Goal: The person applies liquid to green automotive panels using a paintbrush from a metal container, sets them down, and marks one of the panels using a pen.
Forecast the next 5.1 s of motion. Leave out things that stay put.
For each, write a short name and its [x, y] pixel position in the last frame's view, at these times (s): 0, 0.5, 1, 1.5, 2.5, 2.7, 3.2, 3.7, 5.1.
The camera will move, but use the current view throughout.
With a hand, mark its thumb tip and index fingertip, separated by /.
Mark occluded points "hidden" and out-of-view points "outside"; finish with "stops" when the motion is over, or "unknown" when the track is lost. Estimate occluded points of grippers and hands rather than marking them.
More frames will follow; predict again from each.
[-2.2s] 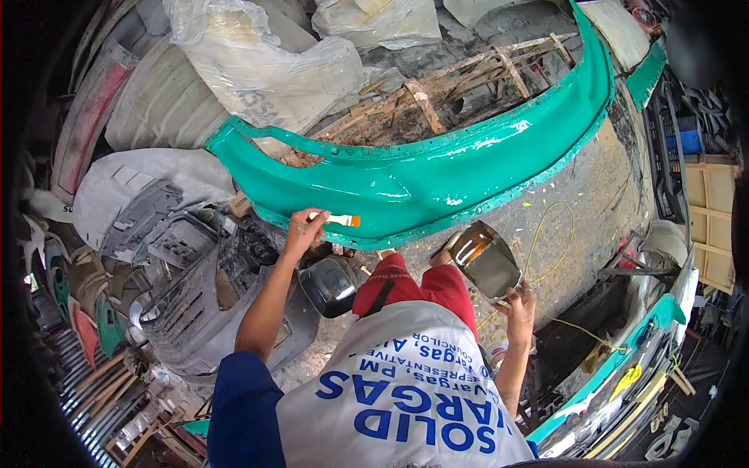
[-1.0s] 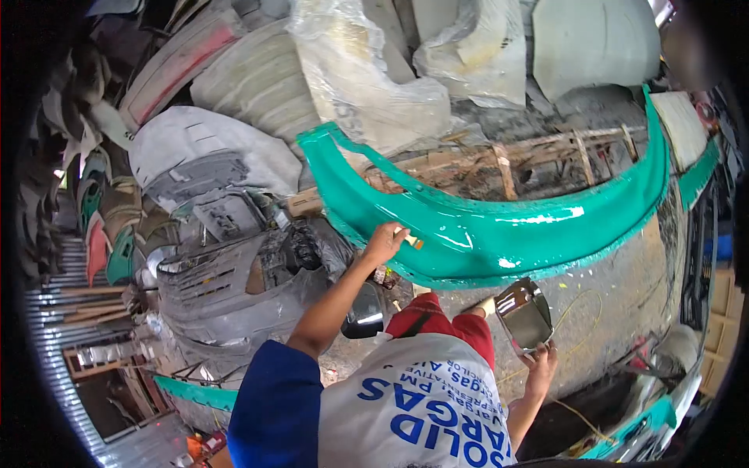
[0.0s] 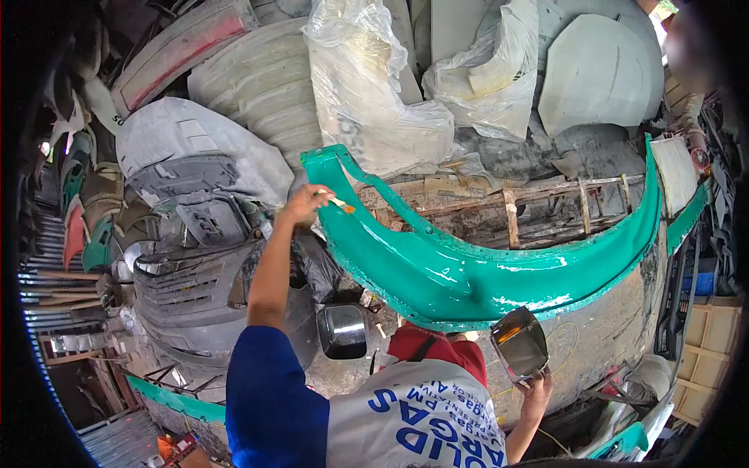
paintbrush with cream handle: [336, 201] [309, 161] [316, 172] [371, 244] [328, 197] [332, 200] [361, 233] [365, 236] [304, 164]
cut-open metal container: [520, 345] [521, 347] [512, 328] [467, 290] [434, 268] [464, 287] [503, 322] [508, 329] [508, 331]
left hand: [331, 195]/[331, 198] [311, 163]/[313, 162] [318, 182]/[322, 170] [375, 253]/[374, 242] [322, 195]/[324, 195] [336, 207]/[336, 200] [355, 233]/[357, 230] [360, 233]/[360, 232] [306, 167]/[309, 162]
right hand: [540, 372]/[543, 359] [537, 374]/[543, 363] [532, 355]/[539, 342] [490, 310]/[499, 294] [452, 286]/[466, 268] [488, 309]/[499, 292] [523, 348]/[530, 336] [528, 360]/[536, 347] [528, 358]/[535, 345]

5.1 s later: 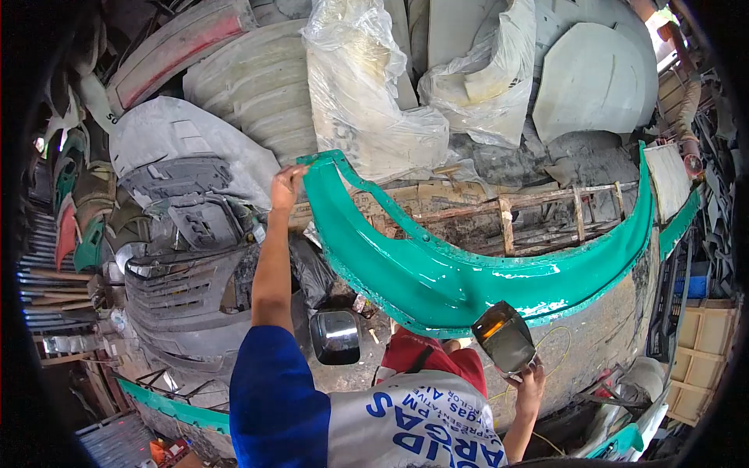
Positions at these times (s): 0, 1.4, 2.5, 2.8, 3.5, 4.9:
paintbrush with cream handle: [301, 170] [309, 176] [363, 376] [366, 445] outside outside
cut-open metal container: [504, 338] [490, 340] [491, 354] [447, 393] outside outside
left hand: [303, 172]/[306, 168] [314, 187]/[318, 179] [351, 384]/[360, 377] [357, 453]/[361, 444] outside outside
right hand: [526, 364]/[531, 351] [515, 364]/[523, 349] [525, 363]/[525, 344] [482, 393]/[478, 367] outside outside

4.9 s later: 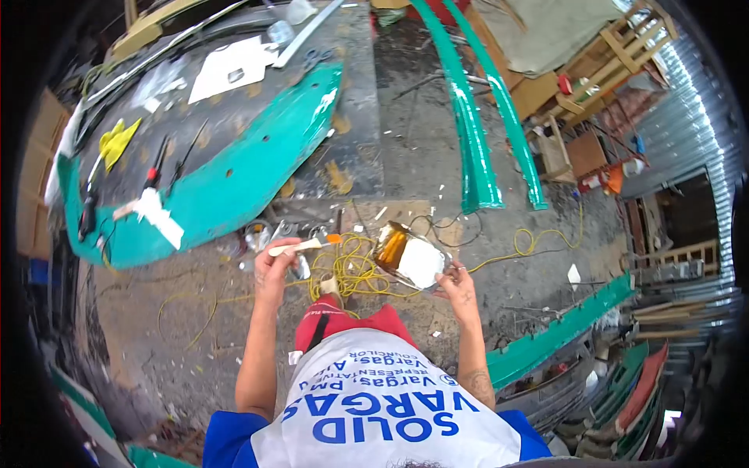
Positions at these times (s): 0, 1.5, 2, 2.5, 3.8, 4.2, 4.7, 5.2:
paintbrush with cream handle: [307, 245] [324, 112] [307, 63] [325, 50] [319, 61] [321, 45] [364, 50] [348, 57]
cut-open metal container: [411, 256] [384, 106] [386, 77] [378, 51] [376, 49] [381, 54] [384, 64] [374, 66]
left hand: [286, 248]/[292, 241] [308, 115]/[313, 112] [297, 64]/[303, 63] [324, 45]/[327, 48] [315, 53]/[316, 61] [310, 42]/[316, 46] [362, 52]/[365, 51] [337, 51]/[341, 53]
right hand: [438, 276]/[450, 260] [415, 105]/[416, 111] [409, 80]/[408, 87] [399, 53]/[396, 59] [397, 49]/[396, 58] [403, 56]/[401, 62] [397, 65]/[416, 67] [392, 68]/[410, 79]

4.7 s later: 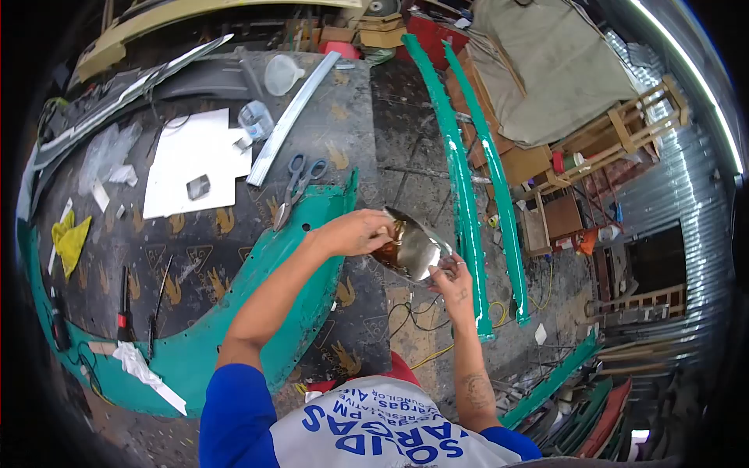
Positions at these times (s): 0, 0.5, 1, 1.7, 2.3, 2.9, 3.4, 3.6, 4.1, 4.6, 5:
paintbrush with cream handle: [390, 234] [364, 235] [323, 219] [332, 168] [329, 166] [325, 201] [308, 219] [319, 197] [326, 205] [322, 207] [328, 199]
cut-open metal container: [411, 248] [399, 253] [405, 236] [392, 224] [393, 226] [393, 227] [396, 228] [396, 229] [398, 230] stops
left hand: [387, 239]/[390, 234] [349, 227]/[354, 227] [306, 218]/[312, 214] [330, 158]/[332, 165] [326, 156]/[329, 163] [316, 205]/[324, 199] [300, 222]/[306, 218] [313, 204]/[316, 196] [321, 213]/[322, 205] [319, 210]/[321, 206] [325, 215]/[331, 200]
right hand: [432, 267]/[448, 252] [427, 274]/[437, 262] [438, 261]/[434, 255] [423, 239]/[418, 242] [425, 239]/[420, 242] [427, 242]/[420, 242] [427, 243]/[420, 243] [430, 245]/[425, 245] [429, 247]/[427, 246] [434, 247]/[429, 246] [434, 251]/[435, 246]

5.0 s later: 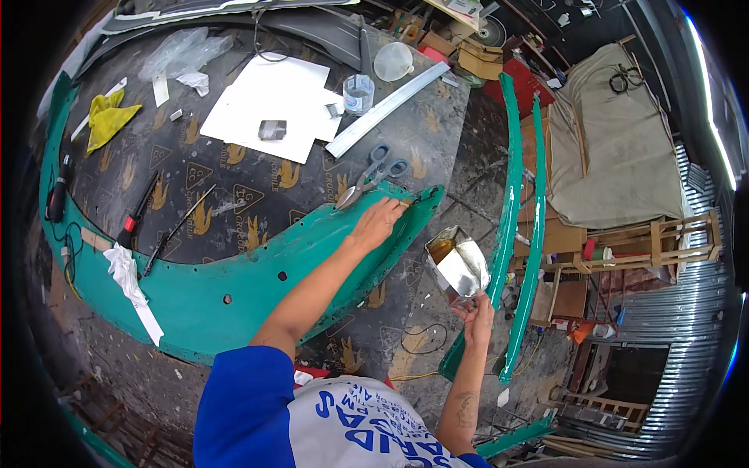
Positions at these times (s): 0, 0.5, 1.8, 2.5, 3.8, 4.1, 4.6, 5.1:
paintbrush with cream handle: [405, 204] [398, 217] [372, 253] [354, 251] [365, 252] [365, 251] [392, 212] [356, 248]
cut-open metal container: [456, 263] [458, 268] [437, 301] [430, 311] [428, 291] [432, 296] [439, 302] [440, 302]
left hand: [395, 217]/[407, 206] [389, 224]/[403, 218] [360, 261]/[374, 257] [355, 252]/[356, 249] [355, 239]/[360, 244] [366, 239]/[364, 245] [381, 201]/[388, 207] [360, 235]/[354, 242]
right hand: [480, 292]/[477, 287] [481, 299]/[474, 299] [464, 330]/[462, 325] [459, 336]/[459, 323] [453, 320]/[459, 311] [457, 322]/[460, 314] [464, 330]/[466, 319] [463, 330]/[464, 319]

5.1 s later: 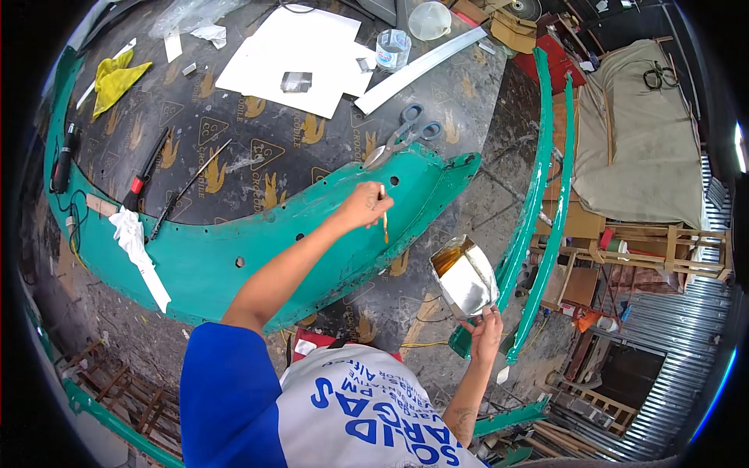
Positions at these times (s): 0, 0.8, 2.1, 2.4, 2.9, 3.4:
paintbrush with cream handle: [384, 213] [421, 176] [436, 167] [405, 193] [441, 152] [445, 155]
cut-open metal container: [465, 277] [467, 276] [489, 242] [490, 260] [490, 272] [489, 275]
left hand: [389, 199]/[382, 206] [418, 162]/[416, 176] [429, 169]/[433, 164] [407, 196]/[411, 193] [443, 140]/[436, 149] [449, 145]/[442, 152]
right hand: [487, 309]/[487, 297] [493, 307]/[490, 299] [512, 277]/[507, 270] [513, 292]/[508, 286] [512, 306]/[507, 298] [511, 309]/[507, 302]

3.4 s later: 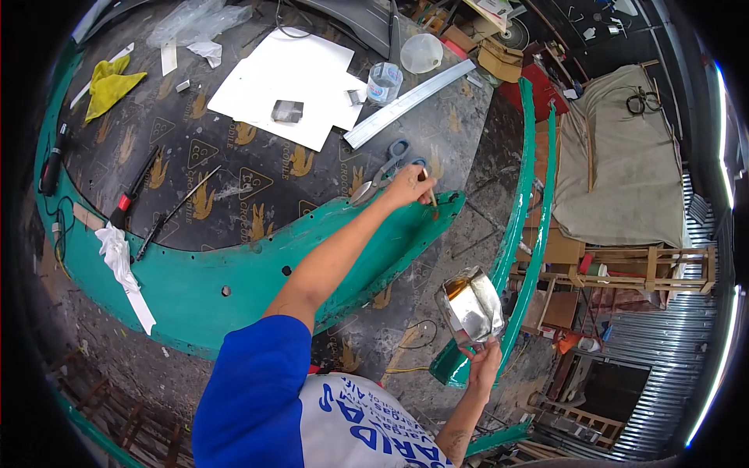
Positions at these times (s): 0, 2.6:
paintbrush with cream handle: [431, 193] [390, 248]
left hand: [434, 183]/[427, 190] [380, 255]/[388, 251]

